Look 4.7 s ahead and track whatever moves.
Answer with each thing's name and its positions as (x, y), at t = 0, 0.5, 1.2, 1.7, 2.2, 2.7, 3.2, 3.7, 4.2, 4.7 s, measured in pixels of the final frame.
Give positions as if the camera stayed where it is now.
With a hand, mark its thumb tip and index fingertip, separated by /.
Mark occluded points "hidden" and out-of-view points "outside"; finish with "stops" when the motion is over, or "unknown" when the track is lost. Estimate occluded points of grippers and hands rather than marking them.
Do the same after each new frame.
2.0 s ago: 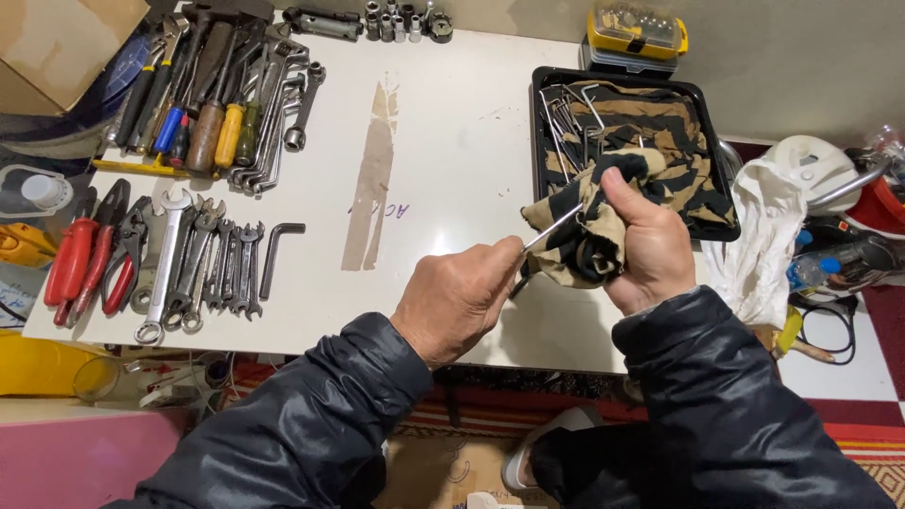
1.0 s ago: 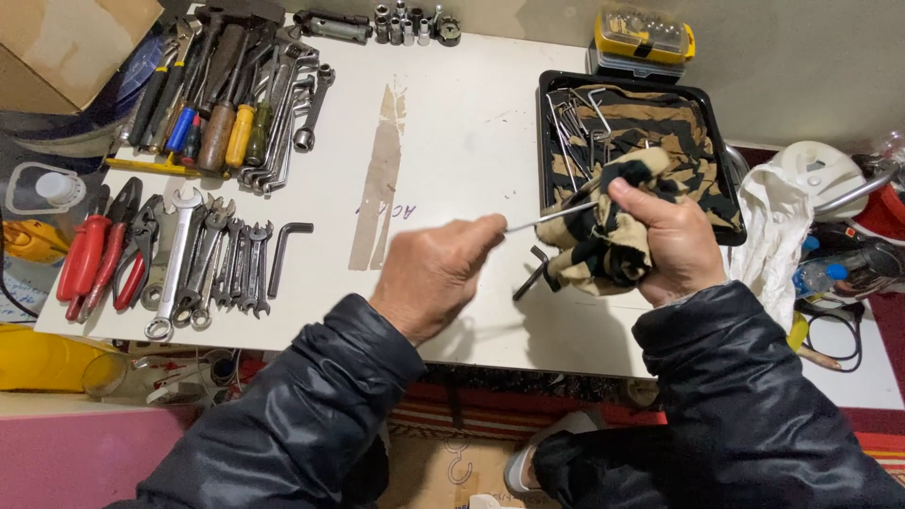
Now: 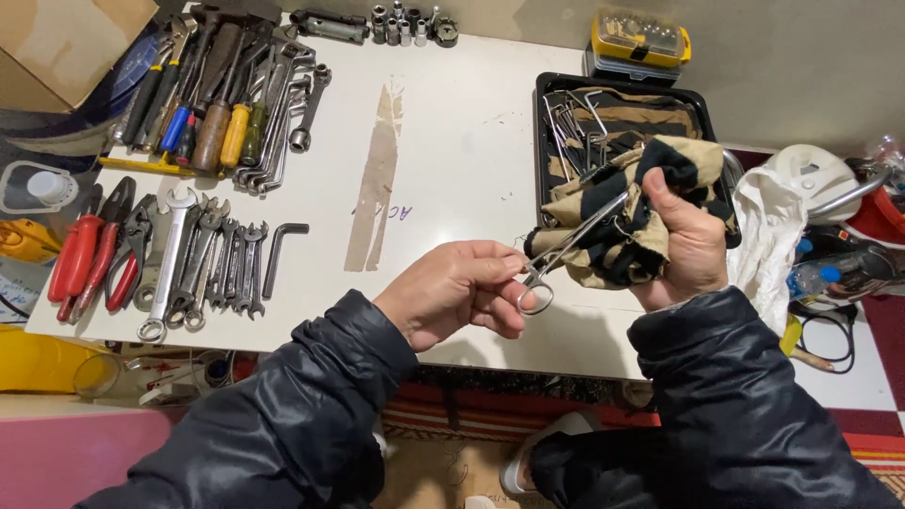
steel ring-handled forceps: (575, 235) (552, 230) (551, 222) (557, 232) (561, 233) (569, 234) (572, 237) (545, 227) (541, 225) (560, 236)
black and tan striped rag: (625, 215) (563, 247) (568, 236) (586, 225) (585, 224) (617, 212) (619, 213) (568, 244) (558, 255) (580, 230)
left hand: (521, 263)/(528, 272) (510, 238)/(516, 241) (514, 242)/(518, 245) (515, 258)/(522, 265) (517, 255)/(524, 260) (507, 253)/(524, 257) (515, 255)/(528, 257) (512, 256)/(518, 255) (507, 254)/(517, 258) (526, 270)/(524, 272)
right hand: (648, 169)/(621, 157) (564, 221)/(547, 204) (564, 203)/(546, 192) (599, 184)/(581, 178) (586, 183)/(567, 174) (646, 165)/(615, 157) (646, 170)/(610, 167) (562, 215)/(552, 200) (535, 228)/(536, 217) (565, 186)/(561, 179)

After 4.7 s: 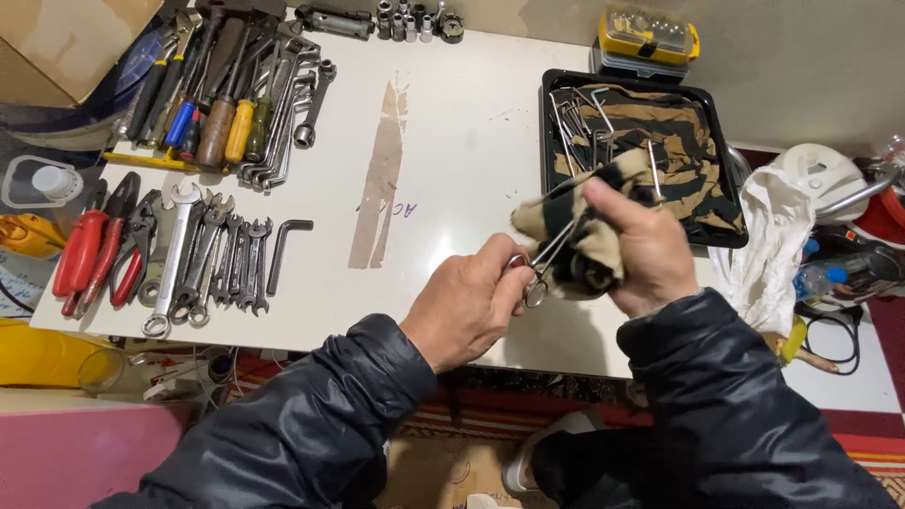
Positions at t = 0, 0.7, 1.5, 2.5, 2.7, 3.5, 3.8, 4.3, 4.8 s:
steel ring-handled forceps: (563, 235) (568, 240) (506, 238) (481, 217) (487, 213) (480, 204) (473, 214) (459, 203) (486, 210)
black and tan striped rag: (583, 229) (599, 218) (538, 283) (556, 255) (519, 285) (530, 258) (558, 232) (545, 240) (566, 237)
left hand: (528, 269)/(526, 271) (521, 271)/(530, 271) (522, 214)/(518, 209) (469, 193)/(475, 200) (499, 201)/(502, 195) (493, 187)/(501, 188) (454, 197)/(465, 201) (440, 178)/(452, 172) (471, 198)/(485, 193)
right hand: (568, 185)/(564, 177) (620, 166)/(590, 169) (504, 285)/(503, 267) (534, 254)/(526, 232) (524, 303)/(503, 286) (507, 266)/(501, 268) (534, 207)/(534, 230) (541, 224)/(529, 246) (543, 218)/(543, 212)

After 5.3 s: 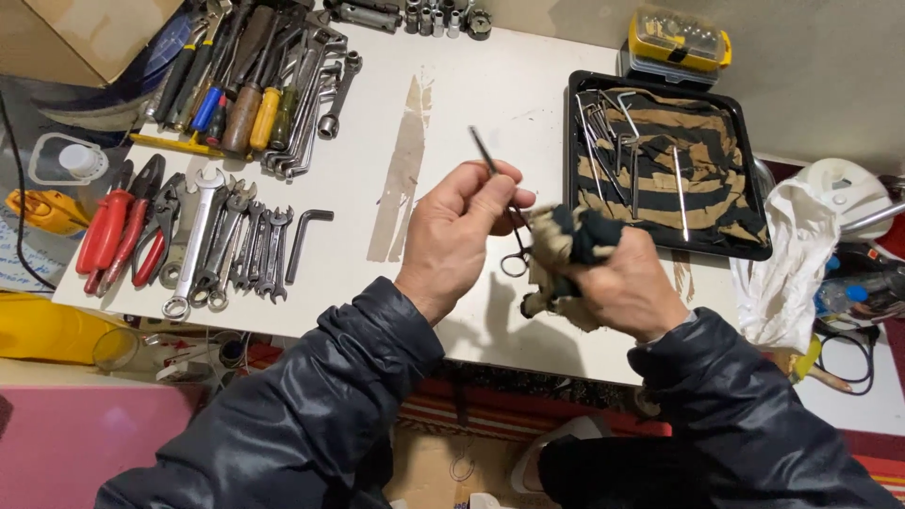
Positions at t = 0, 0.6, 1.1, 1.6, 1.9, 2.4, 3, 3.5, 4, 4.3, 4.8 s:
steel ring-handled forceps: (505, 198) (494, 190) (492, 184) (504, 194) (515, 205) (559, 243) (520, 193) (540, 218) (547, 223) (555, 235) (475, 185)
black and tan striped rag: (568, 257) (551, 262) (595, 221) (591, 238) (591, 238) (584, 240) (562, 258) (584, 248) (579, 249) (581, 249) (567, 250)
left hand: (507, 176)/(519, 178) (469, 172)/(478, 173) (469, 163)/(478, 162) (498, 177)/(504, 175) (510, 188)/(518, 187) (577, 245)/(586, 237) (523, 184)/(526, 173) (553, 216)/(560, 210) (558, 221)/(567, 215) (570, 240)/(577, 234) (483, 166)/(487, 172)
right hand: (538, 254)/(540, 253) (535, 247)/(539, 232) (588, 193)/(582, 193) (568, 212)/(576, 217) (565, 202)/(573, 203) (564, 227)/(567, 219) (519, 254)/(517, 229) (572, 236)/(578, 205) (551, 236)/(565, 208) (566, 230)/(579, 208) (549, 240)/(559, 228)

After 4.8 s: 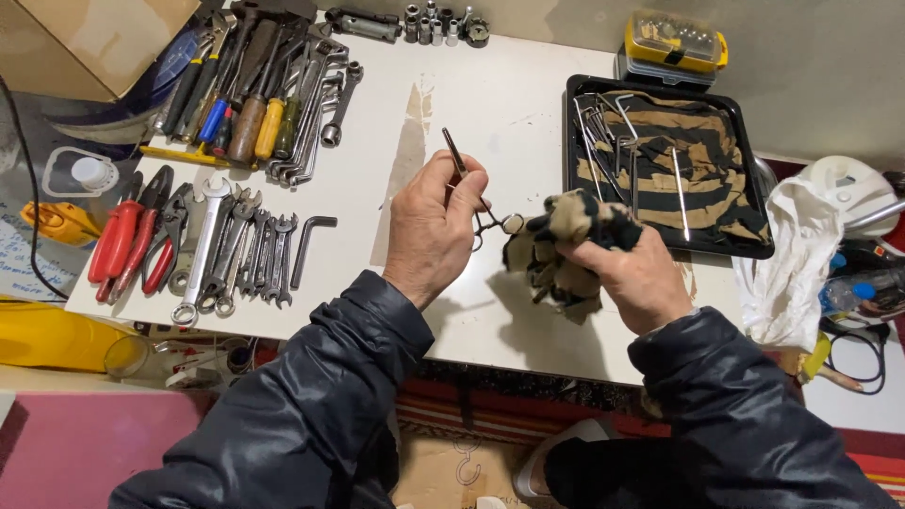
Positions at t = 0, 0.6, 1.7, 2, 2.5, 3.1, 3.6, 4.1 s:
steel ring-handled forceps: (472, 189) (497, 228) (460, 199) (485, 199) (525, 212) (539, 227) (522, 214) (520, 215)
black and tan striped rag: (566, 252) (576, 236) (531, 249) (503, 288) (544, 286) (550, 266) (550, 267) (542, 278)
left hand: (480, 170)/(484, 176) (540, 226)/(532, 206) (458, 143)/(483, 153) (490, 138)/(523, 175) (551, 214)/(551, 216) (553, 235)/(558, 238) (548, 214)/(550, 212) (554, 218)/(552, 213)
right hand: (547, 242)/(557, 230) (584, 197)/(579, 192) (552, 243)/(552, 233) (510, 269)/(514, 228) (539, 234)/(546, 237) (543, 240)/(543, 230) (542, 231)/(547, 220) (540, 244)/(554, 225)

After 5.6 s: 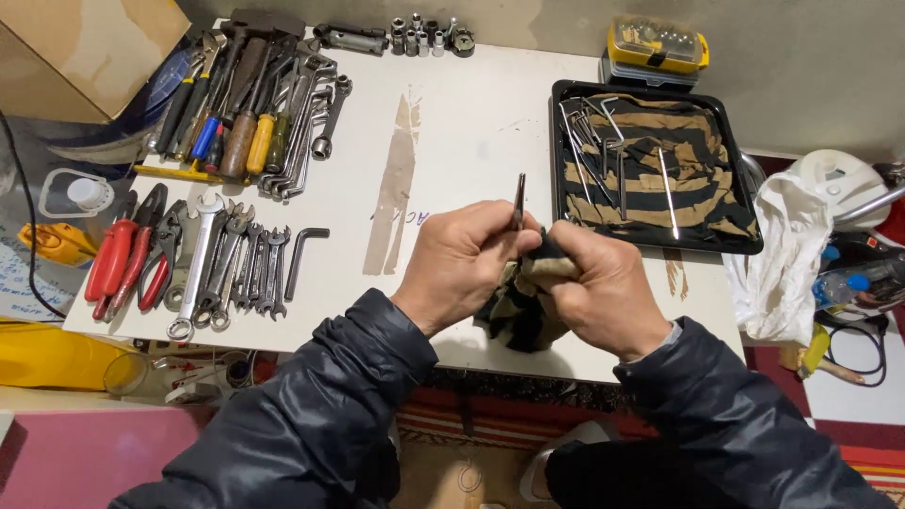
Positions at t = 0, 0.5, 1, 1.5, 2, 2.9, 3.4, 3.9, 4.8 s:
steel ring-handled forceps: (518, 223) (458, 197) (480, 199) (481, 205) (486, 207) (504, 217) (516, 224) hidden hidden
black and tan striped rag: (530, 290) (546, 246) (539, 256) (537, 288) (530, 299) (561, 266) (550, 267) (553, 276) (560, 280)
left hand: (536, 233)/(536, 235) (459, 183)/(461, 183) (494, 198)/(504, 190) (497, 207)/(502, 200) (507, 214)/(504, 204) (558, 256)/(559, 266) (537, 227)/(533, 223) (554, 242)/(560, 243) (573, 262)/(584, 264)
right hand: (535, 266)/(545, 274) (570, 210)/(585, 189) (512, 242)/(527, 211) (542, 239)/(540, 237) (537, 266)/(529, 268) (553, 214)/(550, 226) (558, 210)/(556, 211) (556, 212)/(559, 215) (543, 228)/(546, 228)

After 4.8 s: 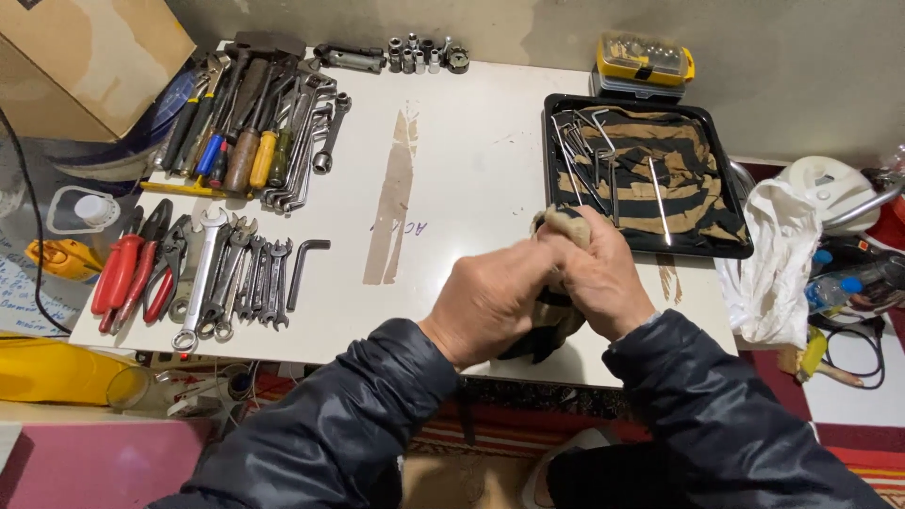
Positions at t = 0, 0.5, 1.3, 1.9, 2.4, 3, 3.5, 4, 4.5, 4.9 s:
steel ring-handled forceps: hidden hidden (522, 226) (489, 199) (484, 202) (495, 215) (476, 206) (501, 228) (487, 217) (481, 198)
black and tan striped rag: (556, 286) (550, 282) (556, 272) (546, 265) (522, 267) (540, 272) (549, 258) (552, 262) (547, 247) (545, 250)
left hand: (566, 267)/(577, 268) (558, 251)/(560, 249) (541, 228)/(545, 227) (512, 199)/(506, 194) (478, 189)/(474, 189) (490, 203)/(489, 205) (464, 188)/(462, 192) (496, 212)/(504, 220) (518, 221)/(506, 217) (527, 254)/(525, 222)
right hand: (538, 235)/(541, 236) (544, 227)/(544, 235) (597, 199)/(592, 209) (577, 198)/(577, 196) (523, 240)/(518, 234) (547, 229)/(547, 218) (590, 199)/(578, 195) (566, 216)/(568, 220) (543, 231)/(550, 208) (551, 240)/(543, 226)

